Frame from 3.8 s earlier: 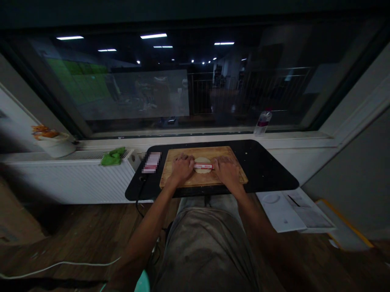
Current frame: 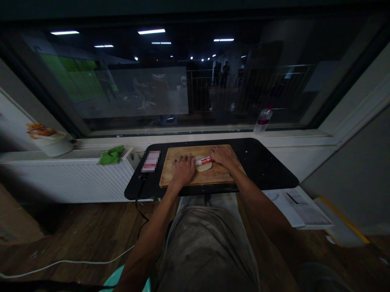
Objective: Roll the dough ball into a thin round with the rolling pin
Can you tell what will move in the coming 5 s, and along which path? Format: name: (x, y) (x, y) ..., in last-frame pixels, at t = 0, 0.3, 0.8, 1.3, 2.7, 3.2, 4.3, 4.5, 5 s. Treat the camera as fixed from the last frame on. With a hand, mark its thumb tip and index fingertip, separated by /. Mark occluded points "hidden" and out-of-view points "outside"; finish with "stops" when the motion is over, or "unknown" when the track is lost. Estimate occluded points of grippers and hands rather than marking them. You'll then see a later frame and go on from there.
left hand: (193, 159)/(192, 155) (193, 158)/(191, 154) (192, 157)/(190, 155) (193, 158)/(193, 158) (192, 161)/(192, 163) (191, 162)/(192, 164) (191, 158)/(191, 157) (191, 156)/(191, 157) (189, 155)/(189, 153)
right hand: (211, 149)/(210, 152) (209, 147)/(208, 149) (211, 148)/(210, 150) (215, 154)/(216, 157) (217, 163)/(216, 159) (217, 164)/(216, 160) (214, 153)/(215, 156) (213, 151)/(213, 153) (211, 148)/(211, 151)

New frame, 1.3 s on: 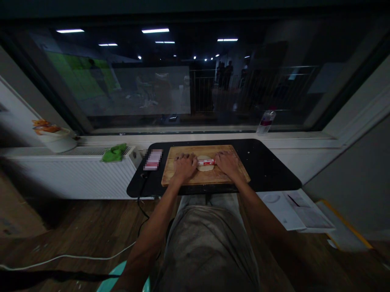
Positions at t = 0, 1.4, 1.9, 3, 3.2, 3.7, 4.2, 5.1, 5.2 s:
wooden rolling pin with red label: (206, 162) (206, 168) (206, 168) (204, 162) (204, 162) (203, 159) (202, 157) stops
left hand: (195, 158)/(194, 158) (194, 161)/(193, 163) (193, 161)/(193, 164) (193, 157)/(193, 157) (192, 155)/(193, 157) (191, 155)/(191, 152) (189, 151)/(189, 150) (189, 144)/(186, 144) (189, 144)/(187, 144)
right hand: (217, 154)/(217, 157) (219, 163)/(218, 159) (219, 164)/(218, 161) (216, 154)/(216, 156) (215, 151)/(215, 153) (213, 149)/(213, 151) (212, 146)/(213, 147) (211, 142)/(213, 143) (212, 142)/(213, 143)

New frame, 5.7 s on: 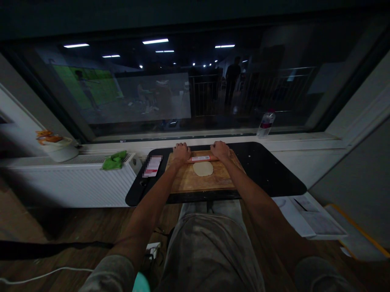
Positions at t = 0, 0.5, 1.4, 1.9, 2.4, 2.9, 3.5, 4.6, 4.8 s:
wooden rolling pin with red label: (201, 158) (201, 161) (202, 161) (203, 162) (204, 165) (204, 170) (204, 167) (202, 161) (203, 161)
left hand: (188, 147)/(186, 148) (189, 152)/(187, 151) (189, 153)/(188, 154) (191, 158)/(190, 157) (191, 159)/(191, 159) (191, 163)/(191, 166) (192, 162)/(190, 157) (193, 160)/(192, 154) (192, 157)/(190, 153)
right hand: (212, 145)/(213, 146) (212, 148)/(214, 150) (214, 151)/(215, 152) (214, 153)/(216, 155) (216, 158)/(218, 162) (217, 163)/(218, 165) (216, 160)/(217, 161) (206, 145)/(207, 148) (205, 146)/(205, 146)

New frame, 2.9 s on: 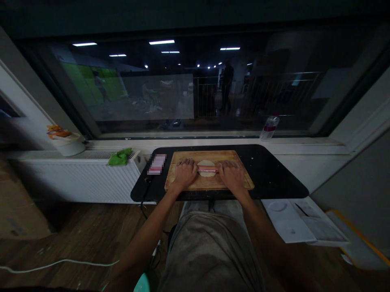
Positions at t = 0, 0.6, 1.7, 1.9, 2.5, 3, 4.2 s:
wooden rolling pin with red label: (207, 170) (207, 167) (205, 161) (206, 161) (204, 159) (206, 161) (209, 151)
left hand: (194, 163)/(194, 165) (195, 161)/(193, 156) (197, 160)/(195, 154) (196, 157)/(193, 153) (194, 157)/(191, 152) (196, 162)/(198, 154) (198, 160)/(195, 153)
right hand: (220, 164)/(221, 165) (219, 161)/(219, 162) (209, 146)/(210, 148) (208, 146)/(208, 147) (203, 144)/(204, 145) (210, 149)/(207, 147) (223, 159)/(222, 156)

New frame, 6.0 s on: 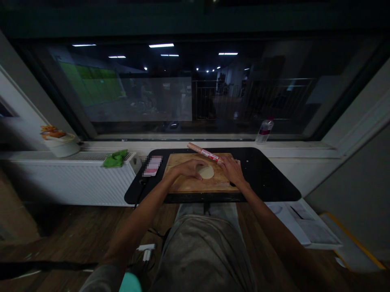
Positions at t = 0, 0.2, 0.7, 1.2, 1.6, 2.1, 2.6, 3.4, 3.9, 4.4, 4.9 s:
wooden rolling pin with red label: (207, 154) (207, 154) (205, 165) (205, 166) (205, 167) (206, 167) (205, 170) (206, 173) stops
left hand: (201, 180)/(208, 167) (203, 178)/(209, 167) (195, 155)/(196, 156) (193, 161)/(194, 155) unknown
right hand: (219, 161)/(218, 158) (219, 161)/(218, 158) (216, 167)/(212, 161) (216, 159)/(213, 159) (215, 160)/(215, 153) (216, 162)/(216, 158) (217, 164)/(218, 165) (217, 169)/(218, 167) (217, 172)/(218, 166) (217, 174)/(218, 167) (217, 167)/(217, 164)

